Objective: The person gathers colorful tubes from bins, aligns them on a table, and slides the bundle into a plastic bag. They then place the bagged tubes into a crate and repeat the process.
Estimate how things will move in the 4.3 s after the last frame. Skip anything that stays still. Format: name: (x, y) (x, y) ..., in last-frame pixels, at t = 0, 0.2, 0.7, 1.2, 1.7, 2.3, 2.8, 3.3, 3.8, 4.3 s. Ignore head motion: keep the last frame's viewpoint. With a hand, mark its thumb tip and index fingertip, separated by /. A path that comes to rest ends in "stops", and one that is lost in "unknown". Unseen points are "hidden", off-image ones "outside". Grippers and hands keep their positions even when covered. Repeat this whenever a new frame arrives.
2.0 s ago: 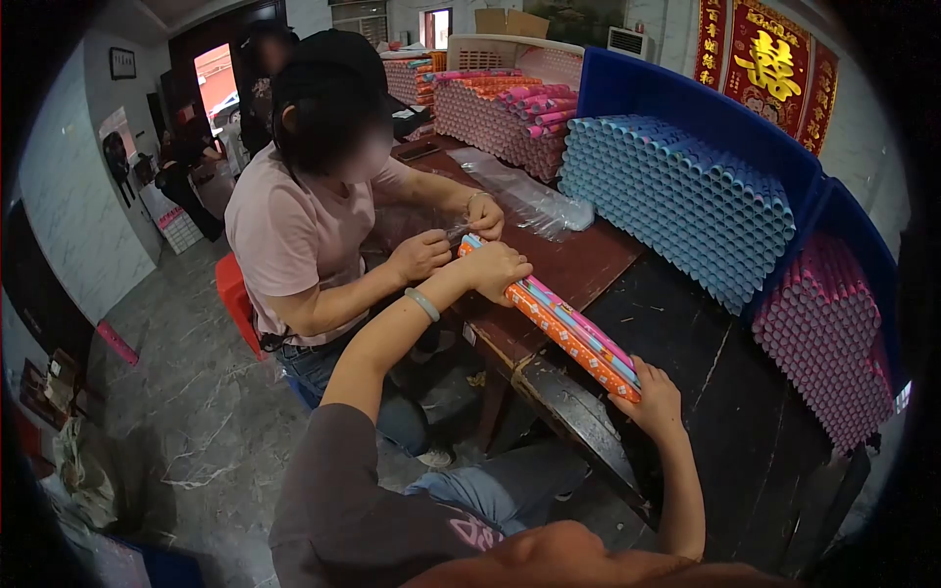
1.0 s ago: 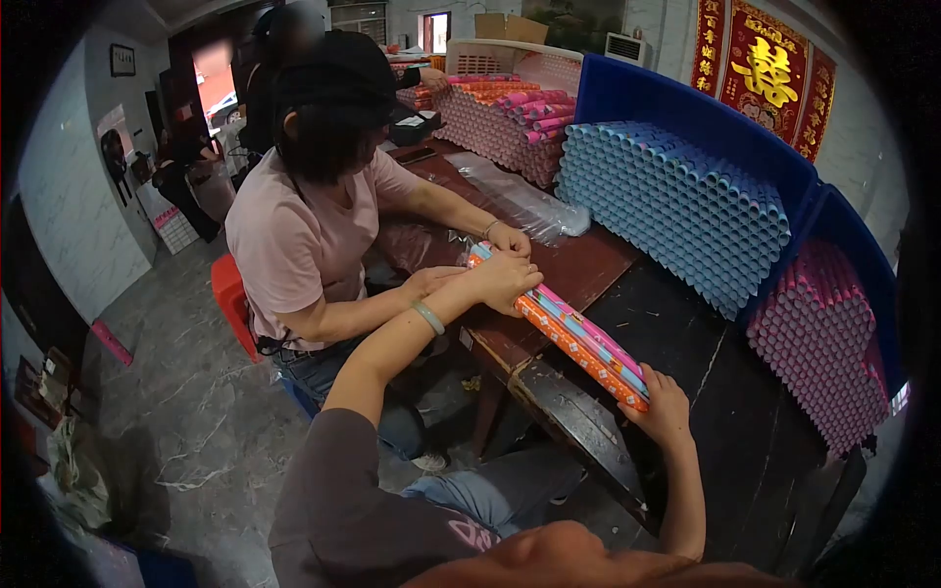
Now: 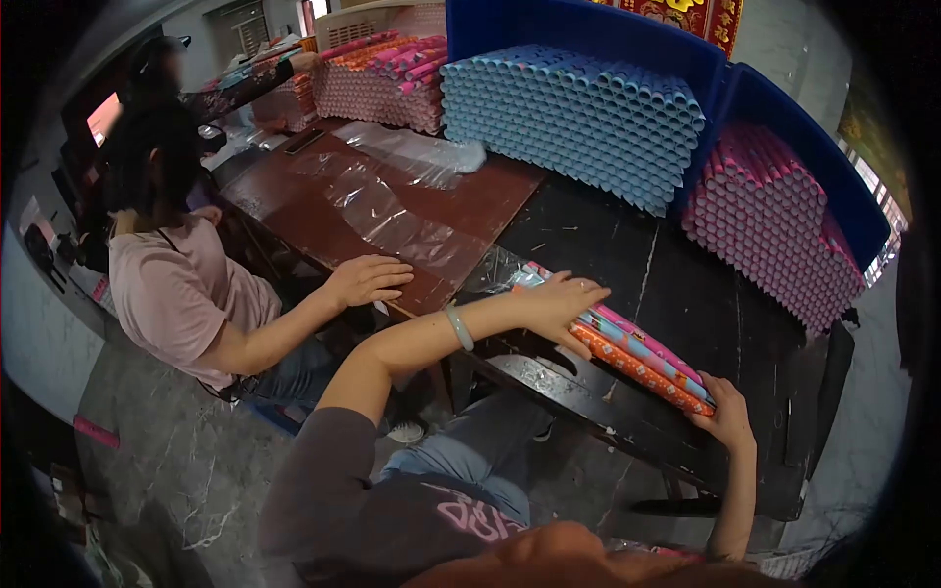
bundle of orange, blue and pink tubes: (617, 341) (612, 341) (574, 329) (588, 348) (536, 317) (545, 324) (548, 332) (567, 347) (579, 353) (556, 349)
clear plastic bag: (412, 235) (418, 235) (431, 248) (428, 254) (440, 265) (517, 311) (565, 332) (616, 361) (622, 363) (571, 339)
left hand: (576, 359)/(603, 289) (518, 318)/(560, 263) (579, 378)/(623, 323) (528, 344)/(558, 306) (587, 385)/(607, 351) (594, 391)/(614, 357) (604, 400)/(630, 362) (605, 403)/(635, 352) (583, 355)/(593, 309) (572, 360)/(577, 318)
right hand: (690, 416)/(702, 373) (691, 416)/(702, 372) (659, 410)/(671, 364) (671, 425)/(682, 379) (627, 403)/(641, 360) (632, 410)/(656, 365) (636, 409)/(656, 373) (724, 454)/(727, 450) (722, 449)/(721, 444) (695, 419)/(688, 415)

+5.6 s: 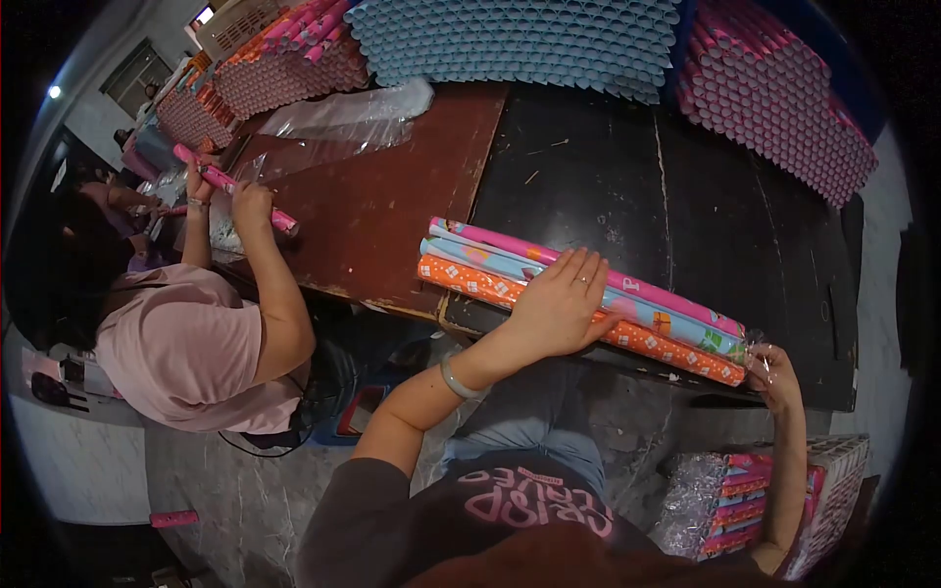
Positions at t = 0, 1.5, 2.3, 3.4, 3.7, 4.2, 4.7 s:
right hand: (747, 356)/(747, 358) (754, 378)/(749, 380) (734, 390)/(732, 392) (720, 392)/(719, 394) (733, 375)/(734, 378) (737, 367)/(735, 370) (735, 359)/(735, 369)

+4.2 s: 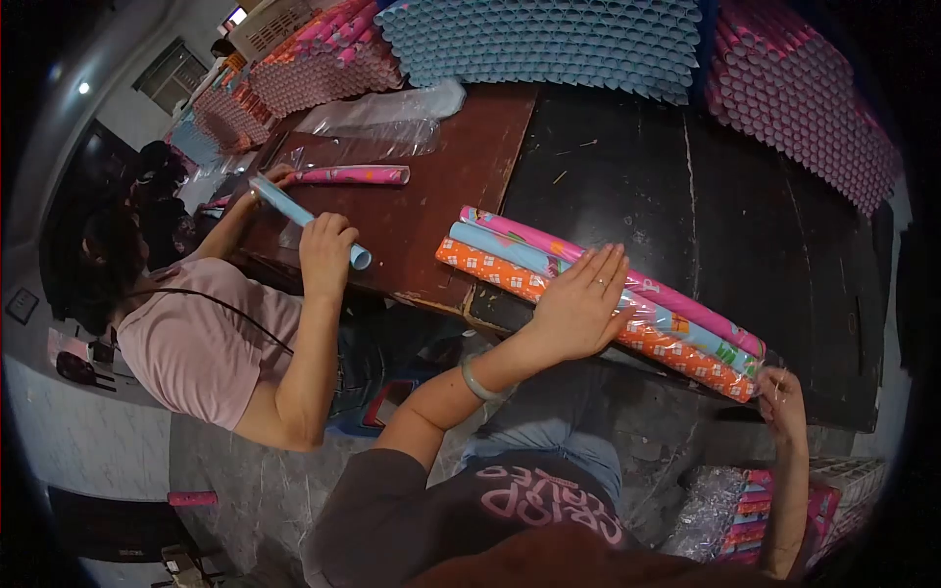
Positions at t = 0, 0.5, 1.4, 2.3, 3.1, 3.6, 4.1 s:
bundle of orange, blue and pink tubes: (604, 300) (601, 301) (601, 308) (618, 330) (580, 331) (614, 357) (663, 537)
clear plastic bag: (620, 307) (618, 308) (615, 314) (631, 341) (583, 341) (615, 367) (655, 538)
right hand: (760, 376)/(758, 380) (758, 368)/(757, 378) (758, 370)/(749, 371) (709, 450)/(710, 453) (606, 522)/(613, 511) (607, 532)/(612, 528) (550, 572)/(561, 567)

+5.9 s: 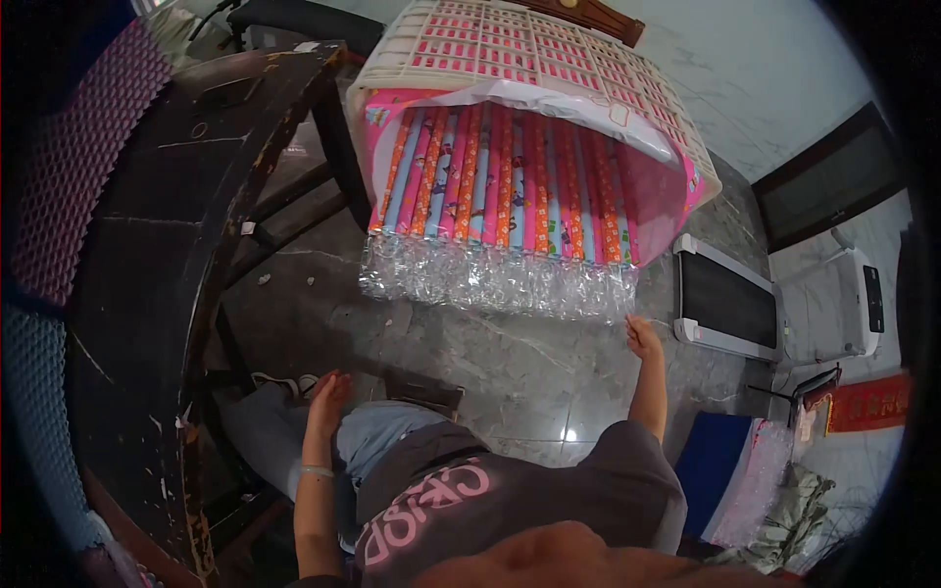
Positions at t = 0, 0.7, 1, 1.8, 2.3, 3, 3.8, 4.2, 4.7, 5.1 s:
bundle of orange, blue and pink tubes: hidden outside outside outside outside outside (144, 525) (147, 496) (153, 499) (151, 503)
left hand: (330, 377)/(337, 371) (285, 483)/(279, 467) outside (171, 574)/(165, 573) (172, 572)/(168, 573) (171, 572)/(171, 573) (164, 560)/(142, 561) (162, 535)/(116, 522) (164, 535)/(136, 534) (161, 541)/(142, 548)
right hand: (628, 313)/(629, 321) (382, 375)/(371, 367) (205, 538)/(203, 537) (146, 587)/outside (154, 582)/(133, 578) (153, 568)/(121, 569) (150, 528)/(121, 507) (151, 509)/(117, 488) stops

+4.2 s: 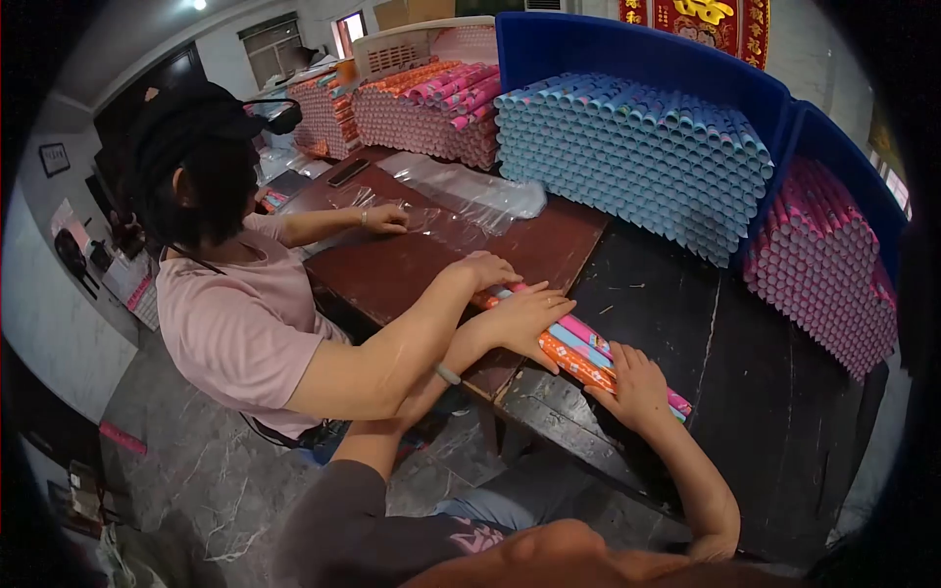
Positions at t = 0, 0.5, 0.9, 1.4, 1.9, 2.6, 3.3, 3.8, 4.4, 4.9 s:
bundle of orange, blue and pink tubes: (576, 345) (566, 342) (560, 332) (556, 312) (552, 314) (548, 316) (557, 325) (681, 432) (701, 458) (661, 428)
clear plastic bag: (419, 223) (419, 223) (419, 223) (419, 223) (419, 223) (419, 223) (419, 223) (481, 311) (504, 309) (546, 346)
left hand: (550, 371)/(573, 300) (543, 364)/(548, 312) (536, 352)/(531, 310) (538, 339)/(528, 291) (536, 340)/(524, 294) (531, 346)/(515, 298) (541, 353)/(526, 307) (665, 455)/(664, 409) (630, 444)/(681, 367) (664, 508)/(717, 439)
right hand: (590, 392)/(615, 344) (596, 393)/(619, 350) (596, 392)/(617, 349) (603, 380)/(624, 339) (601, 384)/(623, 341) (599, 387)/(620, 341) (609, 392)/(627, 347) (713, 489)/(736, 446) (722, 508)/(747, 464) (688, 494)/(716, 448)

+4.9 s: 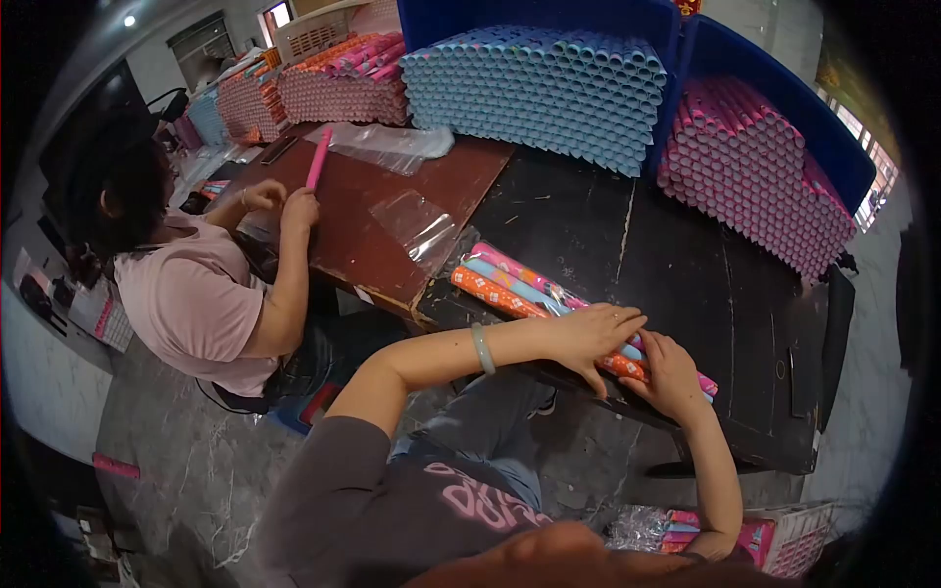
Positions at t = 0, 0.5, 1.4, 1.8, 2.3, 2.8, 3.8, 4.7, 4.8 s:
bundle of orange, blue and pink tubes: (581, 319) (575, 316) (552, 308) (554, 314) (553, 313) (579, 330) (600, 343) (574, 340) (571, 341)
clear plastic bag: (456, 257) (489, 267) (486, 281) (518, 269) (567, 284) (633, 320) (675, 339) (603, 315) (594, 316)
left hand: (600, 396)/(638, 320) (582, 374)/(609, 316) (537, 343)/(565, 260) (511, 322)/(513, 264) (511, 321)/(515, 264) (519, 330)/(526, 270) (530, 343)/(552, 274) (589, 379)/(604, 318) (587, 378)/(602, 318)
right hand: (625, 382)/(642, 331) (619, 384)/(641, 334) (596, 370)/(612, 321) (596, 372)/(608, 323) (638, 368)/(628, 354) (746, 428)/(748, 415) (701, 426)/(743, 382) (700, 393)/(719, 364) (698, 394)/(715, 366)

